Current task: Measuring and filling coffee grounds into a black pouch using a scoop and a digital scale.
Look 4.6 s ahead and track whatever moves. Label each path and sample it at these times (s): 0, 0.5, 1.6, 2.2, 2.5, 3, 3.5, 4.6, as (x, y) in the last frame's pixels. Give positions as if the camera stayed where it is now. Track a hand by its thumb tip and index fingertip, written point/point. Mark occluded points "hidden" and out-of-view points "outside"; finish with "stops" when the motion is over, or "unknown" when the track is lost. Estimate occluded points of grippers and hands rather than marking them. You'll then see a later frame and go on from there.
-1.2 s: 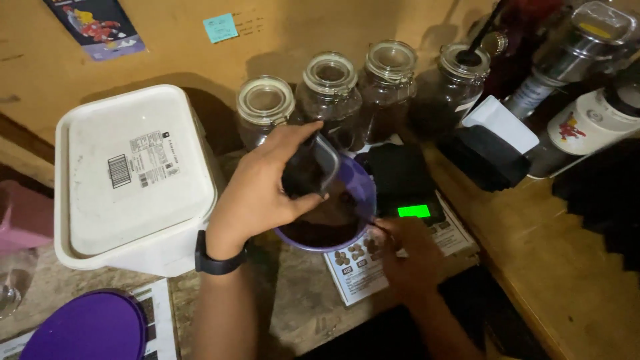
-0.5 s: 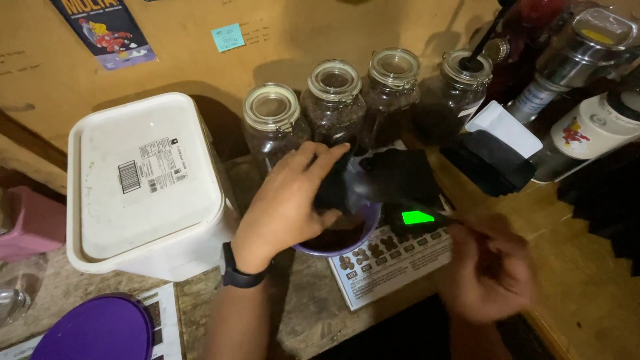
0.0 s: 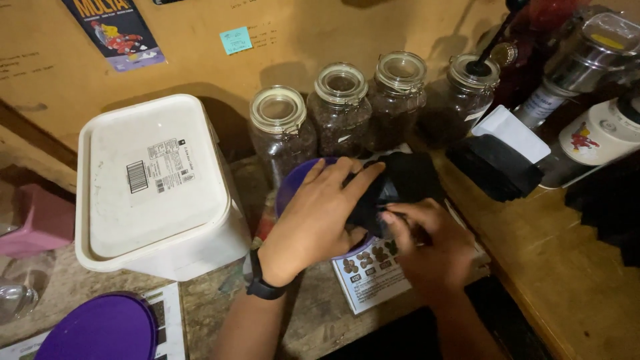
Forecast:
black pouch: (372, 203) (360, 196) (378, 205) (357, 194) (345, 188) (331, 176) (379, 200) (344, 184)
long-handled black scoop: (394, 210) (418, 195) (402, 209) (420, 195) (423, 194) (403, 208) (408, 214) (423, 195)
left hand: (360, 228)/(381, 165) (343, 225)/(366, 158) (366, 232)/(383, 166) (347, 223)/(357, 155) (338, 218)/(343, 150) (328, 206)/(321, 137) (364, 227)/(379, 162) (335, 212)/(338, 145)
right hand: (385, 214)/(391, 209) (464, 194)/(460, 197) (402, 217)/(406, 210) (464, 197)/(464, 199) (479, 200)/(479, 201) (440, 220)/(435, 222) (409, 218)/(410, 214) (471, 203)/(473, 203)

